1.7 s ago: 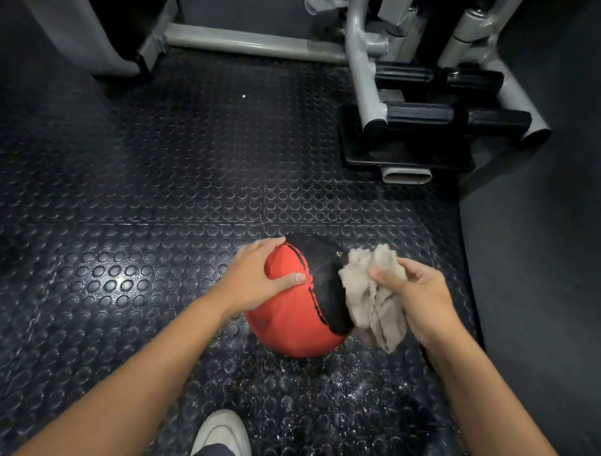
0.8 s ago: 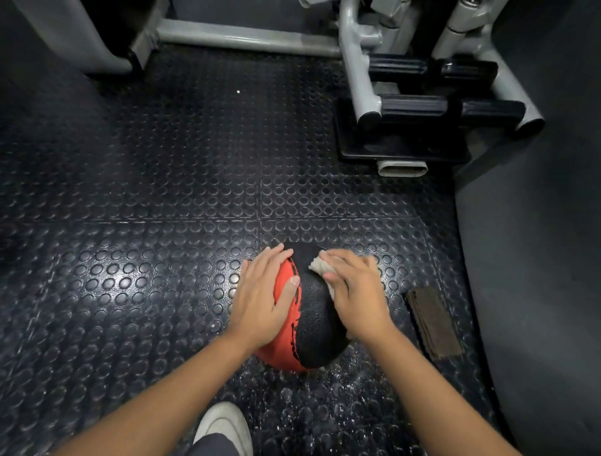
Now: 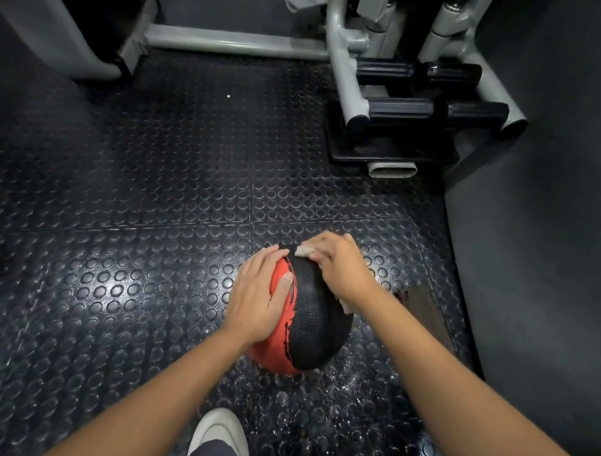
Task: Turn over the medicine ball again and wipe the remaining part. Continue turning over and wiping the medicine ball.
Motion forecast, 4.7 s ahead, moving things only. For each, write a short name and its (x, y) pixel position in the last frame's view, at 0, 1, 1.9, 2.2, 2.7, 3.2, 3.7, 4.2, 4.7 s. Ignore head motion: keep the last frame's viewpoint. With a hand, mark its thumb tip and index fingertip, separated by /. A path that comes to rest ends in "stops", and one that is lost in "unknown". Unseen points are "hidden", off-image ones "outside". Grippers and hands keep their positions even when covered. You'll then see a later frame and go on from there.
red and black medicine ball: (295, 310) (296, 312) (288, 293) (289, 298) (266, 318) (273, 313) (269, 299) (271, 288) (268, 290)
light grey cloth: (306, 253) (338, 286) (342, 386) (354, 378) (392, 381) (313, 283) (306, 302) (260, 395) (274, 391)
left hand: (287, 271)/(287, 251) (284, 278)/(286, 255) (274, 237)/(270, 245) (277, 258)/(252, 247) (234, 283)/(240, 257) (290, 274)/(279, 247) (269, 246)/(261, 233) (282, 235)/(238, 235) (268, 241)/(263, 259)
right hand: (314, 252)/(301, 250) (319, 251)/(315, 247) (353, 309)/(338, 322) (347, 297)/(358, 338) (371, 312)/(352, 342) (312, 288)/(305, 270) (305, 305)/(295, 295) (267, 317)/(244, 333) (283, 312)/(261, 329)

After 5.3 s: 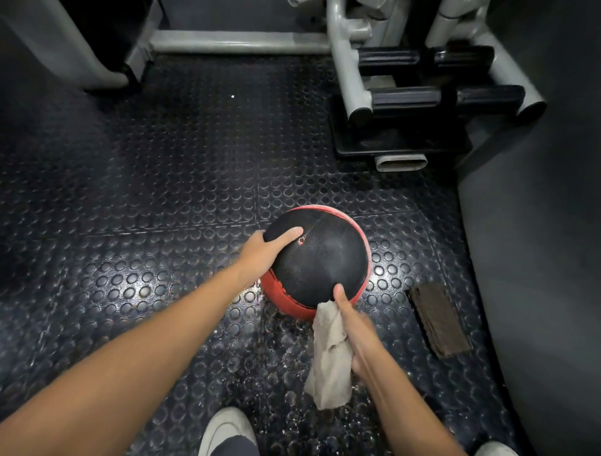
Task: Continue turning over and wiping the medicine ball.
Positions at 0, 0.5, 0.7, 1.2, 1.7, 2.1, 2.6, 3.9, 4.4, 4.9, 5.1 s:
red and black medicine ball: (316, 263) (305, 273) (308, 274) (304, 284) (306, 288) (304, 290) (302, 291) (305, 293) (307, 284) stops
light grey cloth: (330, 357) (311, 403) (401, 379) (433, 245) (330, 237) (322, 227) (314, 228) (326, 234) (359, 249) (329, 237) (336, 238)
left hand: (301, 230)/(297, 239) (301, 246)/(289, 224) (322, 257)/(298, 227) (306, 258)/(295, 237) (312, 263)/(298, 240) (308, 270)/(296, 244) (305, 272)/(291, 248) (309, 274)/(294, 249) (312, 245)/(302, 229) (307, 245)/(298, 231) (311, 245)/(305, 232)
right hand: (328, 286)/(322, 307) (296, 320)/(287, 343) (396, 282)/(387, 335) (410, 162)/(394, 212) (322, 247)/(318, 239) (324, 228)/(317, 235) (325, 230)/(305, 225) (313, 224)/(312, 221) (329, 225)/(331, 226) (335, 242)/(326, 239) (334, 239)/(329, 237)

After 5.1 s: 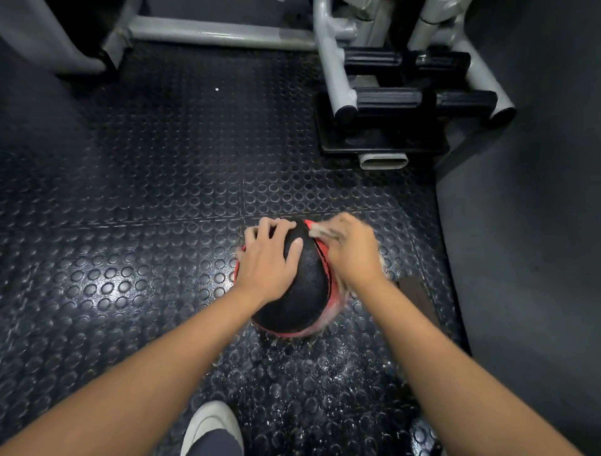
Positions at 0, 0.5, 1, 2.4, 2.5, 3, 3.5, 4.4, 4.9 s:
red and black medicine ball: (292, 278) (287, 273) (286, 272) (277, 274) (277, 274) (277, 273) (284, 275) stops
light grey cloth: (322, 232) (320, 228) (310, 223) (288, 233) (284, 230) (310, 246) (340, 267) (339, 273) (338, 272)
left hand: (299, 238)/(292, 226) (283, 229)/(278, 219) (274, 230)/(269, 221) (258, 232)/(254, 224) (260, 232)/(257, 224) (261, 230)/(258, 223) (274, 236)/(268, 224) (285, 243)/(276, 228) (286, 239)/(279, 226)
right hand: (321, 233)/(315, 231) (317, 228)/(317, 225) (306, 223)/(307, 220) (281, 236)/(282, 239) (281, 232)/(281, 236) (300, 237)/(296, 233) (330, 249)/(325, 246) (328, 257)/(322, 259) (320, 249)/(316, 246)

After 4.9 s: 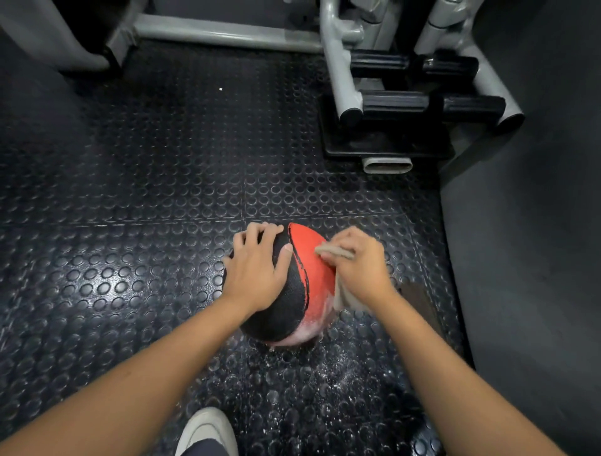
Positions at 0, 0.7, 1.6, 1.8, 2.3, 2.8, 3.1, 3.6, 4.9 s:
red and black medicine ball: (285, 284) (280, 285) (284, 278) (285, 273) (293, 267) (286, 260) (284, 261) (283, 261) (280, 258)
light grey cloth: (340, 277) (343, 289) (345, 288) (345, 278) (344, 227) (321, 216) (332, 267) (332, 283) (328, 261)
left hand: (288, 243)/(280, 229) (279, 247)/(271, 231) (283, 232)/(275, 223) (293, 228)/(274, 222) (312, 248)/(307, 226) (295, 230)/(287, 210) (296, 232)/(290, 212) (283, 222)/(289, 210) (276, 217)/(284, 205)
right hand: (321, 253)/(318, 250) (326, 268)/(320, 258) (338, 267)/(332, 259) (342, 255)/(331, 248) (340, 226)/(334, 224) (320, 219)/(312, 215) (331, 255)/(322, 246) (322, 261)/(319, 256) (328, 230)/(329, 244)

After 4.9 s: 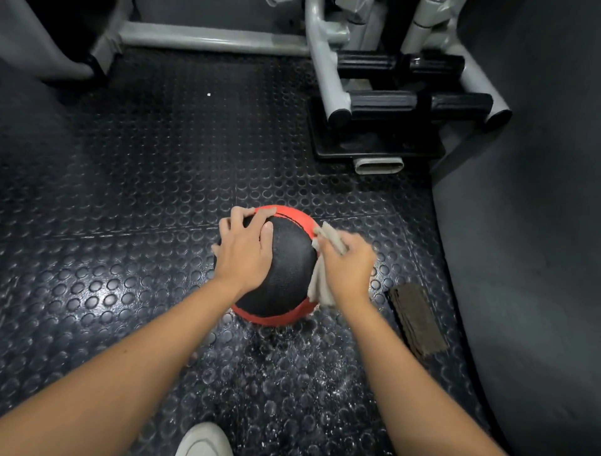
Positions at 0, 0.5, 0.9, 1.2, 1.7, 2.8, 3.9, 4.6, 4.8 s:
light grey cloth: (321, 266) (315, 260) (315, 268) (306, 307) (311, 294) (314, 298) (309, 315) (313, 300) (317, 246)
left hand: (266, 223)/(274, 211) (248, 221)/(260, 210) (251, 222)/(262, 210) (246, 219)/(257, 208) (244, 217)/(255, 205) (241, 219)/(254, 206) (242, 220)/(252, 208) stops
right hand: (319, 234)/(321, 249) (313, 230)/(320, 247) (314, 230)/(316, 251) (307, 273)/(309, 287) (313, 258)/(318, 274) (318, 265)/(323, 282) (320, 282)/(321, 296) (319, 267)/(325, 282) (314, 220)/(319, 238)

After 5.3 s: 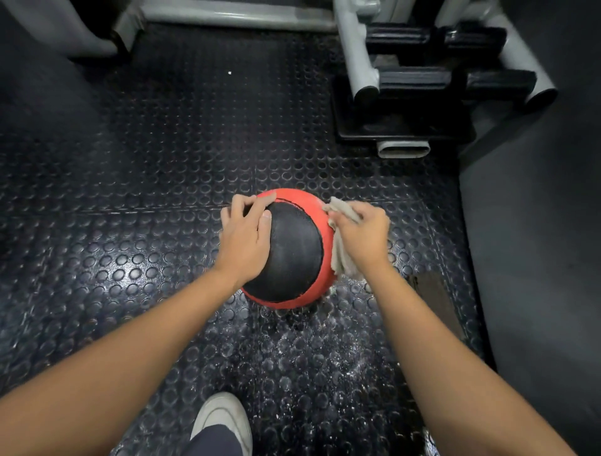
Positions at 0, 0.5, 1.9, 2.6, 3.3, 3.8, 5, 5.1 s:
red and black medicine ball: (285, 248) (281, 271) (283, 266) (282, 263) (279, 261) (275, 260) stops
light grey cloth: (341, 235) (322, 288) (329, 263) (341, 252) (320, 289) (320, 288) (309, 316) (318, 294)
left hand: (265, 211)/(275, 195) (287, 231)/(275, 203) (288, 212)/(295, 199) (284, 207)/(292, 196) (274, 203)/(283, 192) (262, 201)/(273, 190) (254, 202)/(264, 192) (254, 204)/(263, 191)
right hand: (331, 212)/(332, 220) (323, 272)/(321, 261) (306, 246)/(304, 241) (330, 222)/(328, 219) (317, 258)/(316, 253) (320, 244)/(320, 244) (314, 272)/(313, 272) (325, 255)/(320, 256)

